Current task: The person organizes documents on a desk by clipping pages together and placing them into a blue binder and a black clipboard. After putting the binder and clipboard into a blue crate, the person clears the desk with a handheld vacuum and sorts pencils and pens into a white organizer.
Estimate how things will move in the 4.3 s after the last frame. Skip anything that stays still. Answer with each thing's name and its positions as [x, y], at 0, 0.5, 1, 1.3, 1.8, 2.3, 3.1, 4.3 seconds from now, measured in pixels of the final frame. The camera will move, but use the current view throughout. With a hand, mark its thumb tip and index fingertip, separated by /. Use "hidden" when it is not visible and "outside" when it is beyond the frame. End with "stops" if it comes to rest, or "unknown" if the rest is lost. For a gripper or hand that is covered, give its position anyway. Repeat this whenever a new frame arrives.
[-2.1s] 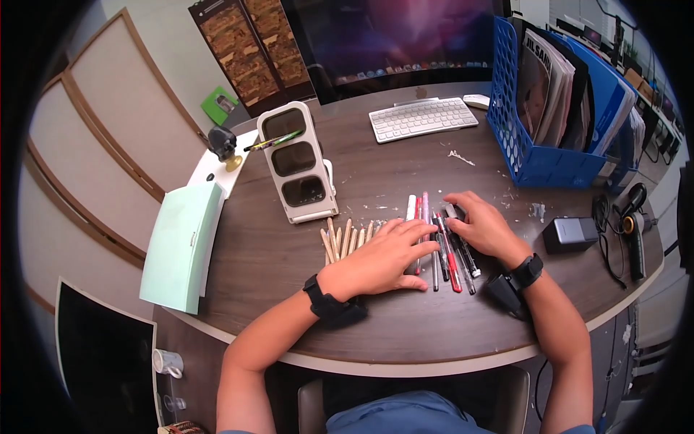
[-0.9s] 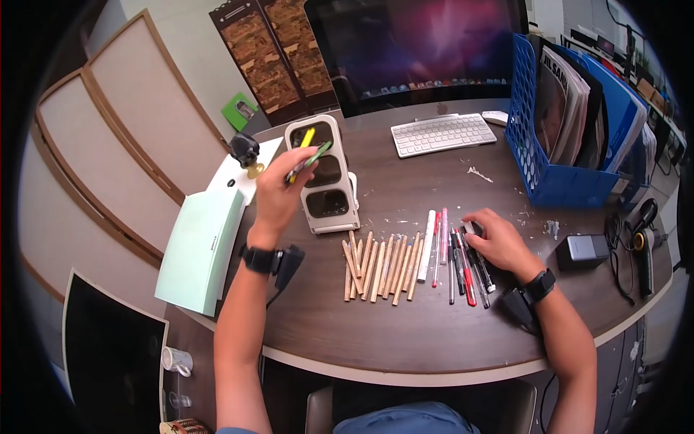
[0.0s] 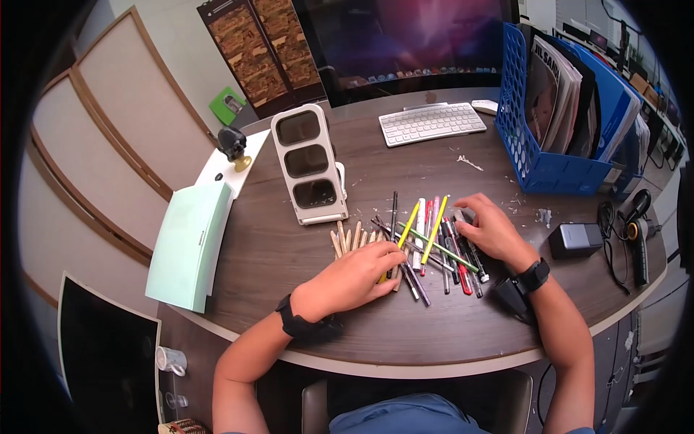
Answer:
white three-slot pen organizer: [308, 163] [308, 163] [308, 163] [308, 163] [308, 163] [291, 131] [288, 125] [288, 125]
bunch of yellow, green and dark pencils: [418, 241] [415, 247] [415, 251] [417, 255] [416, 261] [415, 257] [401, 262] [377, 263]
bunch of plain wooden pencils: [356, 239] [356, 239] [356, 239] [356, 239] [356, 239] [356, 239] [358, 261] [355, 256]
bunch of pens and markers: [455, 250] [455, 250] [455, 250] [455, 250] [455, 250] [455, 250] [428, 220] [425, 229]
left hand: [395, 282]/[405, 258] [403, 280]/[408, 261] [402, 273]/[406, 253] [403, 275]/[402, 259] [354, 221]/[351, 206] [315, 169]/[315, 164] [354, 272]/[358, 237] [342, 257]/[332, 228]
right hand: [460, 223]/[458, 208] [440, 255]/[441, 247] [434, 270]/[434, 262] [435, 276]/[444, 273] [435, 276]/[440, 268] [436, 272]/[440, 265] [422, 270]/[420, 232] [412, 303]/[395, 262]

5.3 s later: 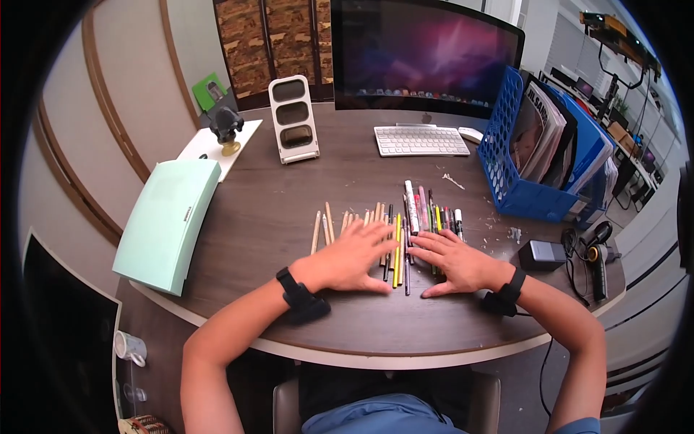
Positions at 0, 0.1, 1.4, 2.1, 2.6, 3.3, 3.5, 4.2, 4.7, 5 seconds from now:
bunch of yellow, green and dark pencils: [410, 244] [410, 241] [416, 230] stops
bunch of plain wooden pencils: [349, 226] [348, 231] [358, 223] [385, 224] stops
bunch of pens and markers: [436, 217] [436, 216] [456, 213] stops
black folder with side clamp: [565, 136] [565, 136] [568, 132] [543, 92] [457, 161] [354, 254] [351, 256] [356, 223] [355, 193] [349, 136]
Jil Sander paper stack: [536, 130] [536, 130] [538, 131] [558, 104] [522, 187] [417, 261] [417, 262] [415, 247] [405, 226] [409, 244]
left hand: [390, 290]/[398, 244] [399, 299]/[407, 251] [392, 262]/[393, 229] [381, 248]/[381, 224] [354, 193]/[353, 172] [355, 278]/[362, 248] [358, 277]/[364, 247] [363, 238]/[342, 210] [370, 216]/[341, 160] [331, 161]/[290, 97]
right hand: [426, 292]/[412, 249] [426, 290]/[411, 248] [540, 166]/[562, 156] [578, 125]/[576, 128] [580, 162]/[572, 170] [457, 234]/[445, 230] [456, 235]/[445, 231] [464, 231]/[451, 219] [466, 228]/[450, 223] [450, 243]/[442, 229]

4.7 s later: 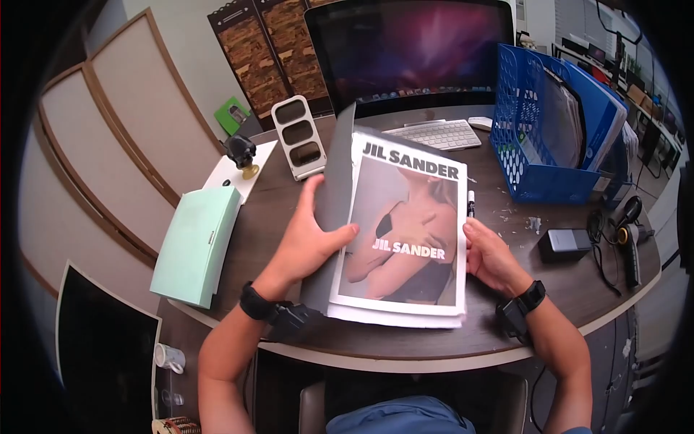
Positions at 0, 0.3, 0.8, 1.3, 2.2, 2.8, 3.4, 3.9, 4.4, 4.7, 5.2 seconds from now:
black folder with side clamp: [338, 206] [319, 156] [238, 148] [357, 212] [599, 101] [542, 105] stops
Jil Sander paper stack: [403, 230] [413, 247] [365, 243] [323, 245] stops
black clipboard: [578, 122] [578, 122] [578, 122] [578, 122] [578, 122] [578, 122] [575, 109] hidden [409, 266] [396, 287] [395, 290]
stack of printed forms: [562, 122] [562, 122] [562, 122] [562, 122] hidden hidden hidden [608, 24] [396, 289] [391, 302] [390, 305]
left hand: [354, 226]/[327, 176] [304, 182]/[263, 131] [179, 183]/[155, 166] [289, 237]/[270, 188] [368, 224]/[378, 219] [366, 232]/[376, 228] [366, 231]/[377, 229] [363, 227]/[375, 224] [315, 214]/[317, 205] [351, 231]/[354, 221] [349, 234]/[348, 231]
right hand: [467, 226]/[451, 222] [453, 243]/[447, 229] [410, 218]/[402, 210] [435, 192]/[417, 197] [624, 125]/[619, 118] [546, 117]/[558, 106] [579, 130]/[581, 134] unknown

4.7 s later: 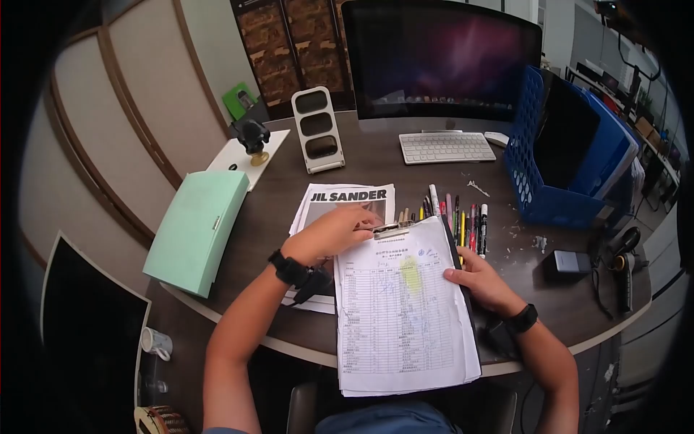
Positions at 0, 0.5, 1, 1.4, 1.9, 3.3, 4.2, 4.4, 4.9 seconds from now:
black clipboard: [412, 293] [410, 294] [409, 294] [410, 298] [409, 297] [327, 227] [371, 214] [465, 248] [646, 166]
stack of printed forms: [401, 307] [399, 309] [398, 310] [398, 311] [398, 311] [414, 255] [435, 249] stops
left hand: [370, 232]/[372, 222] [364, 234]/[362, 232] [365, 236]/[356, 229] [364, 235]/[354, 229] [364, 235]/[356, 229] [333, 177]/[344, 196] [275, 176]/[299, 182] [373, 214]/[393, 223] [376, 212]/[394, 232]
right hand: [446, 271]/[440, 257] [443, 281]/[436, 258] [443, 281]/[435, 260] [443, 281]/[435, 260] [442, 282]/[435, 261] [464, 255]/[450, 242] [495, 211]/[472, 210] [536, 223]/[522, 227] [670, 168]/[665, 171]

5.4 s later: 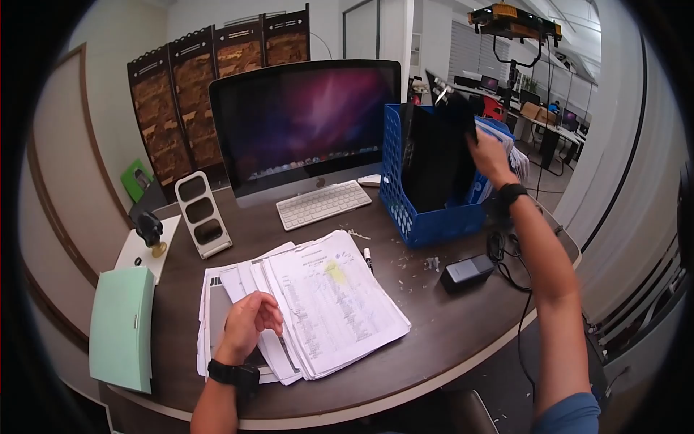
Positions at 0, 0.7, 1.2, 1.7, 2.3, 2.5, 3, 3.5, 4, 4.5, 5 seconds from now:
black clipboard: [455, 125] [435, 161] stops
blue binder: [493, 141] [477, 154] [508, 108] [387, 255] [321, 329] [250, 335] [243, 337] [250, 331] [249, 331] [250, 335] [239, 313]
paper stack with blue cover page: hidden [489, 158] hidden hidden hidden [323, 321] [323, 325] [320, 324] [321, 324] [320, 323] [323, 309]
left hand: [253, 291]/[274, 307] [257, 291]/[277, 308] [260, 294]/[279, 307] [272, 318]/[257, 287] [312, 407]/[291, 377] [257, 411]/[249, 395] [252, 402]/[246, 393] [260, 350]/[249, 339] [250, 352]/[235, 343] [262, 331]/[247, 331] [247, 398]/[246, 413]
right hand: [467, 136]/[471, 130] [473, 179]/[483, 170] [523, 127]/[520, 144] [461, 207]/[453, 213] [362, 277]/[346, 288] [353, 300]/[346, 296] [354, 299]/[348, 294] [355, 301]/[347, 293] [355, 301]/[348, 293] [354, 301]/[348, 294] [363, 288]/[353, 281]

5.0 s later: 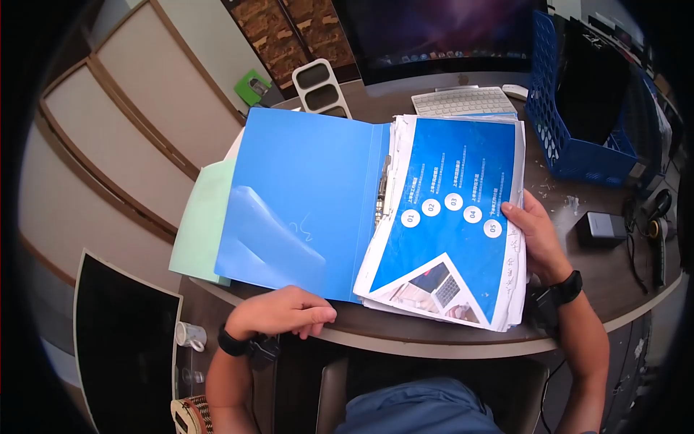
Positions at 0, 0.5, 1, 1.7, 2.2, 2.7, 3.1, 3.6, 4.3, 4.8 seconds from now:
blue binder: [352, 206] [336, 150] [323, 107] [261, 115] [482, 211] [494, 234] hidden hidden [635, 108] [635, 108]
paper stack with blue cover page: [450, 220] [448, 199] [450, 201] [500, 195] stops
gray translucent folder with papers: [644, 122] [644, 122] [644, 122] [644, 122] [644, 122] [644, 122] hidden hidden [662, 140] hidden
left hand: [331, 308]/[324, 323] [322, 222]/[334, 215] [286, 169]/[293, 163] [224, 171]/[225, 157] [356, 238]/[361, 198] [371, 259]/[407, 253] [426, 272]/[439, 240] [421, 255]/[430, 232] [419, 260]/[428, 240] [419, 254]/[425, 235]
right hand: [505, 205]/[493, 194] [514, 194]/[500, 186] [507, 196]/[497, 187] [548, 160]/[543, 145] [516, 212]/[498, 195] [548, 237]/[526, 225] unknown

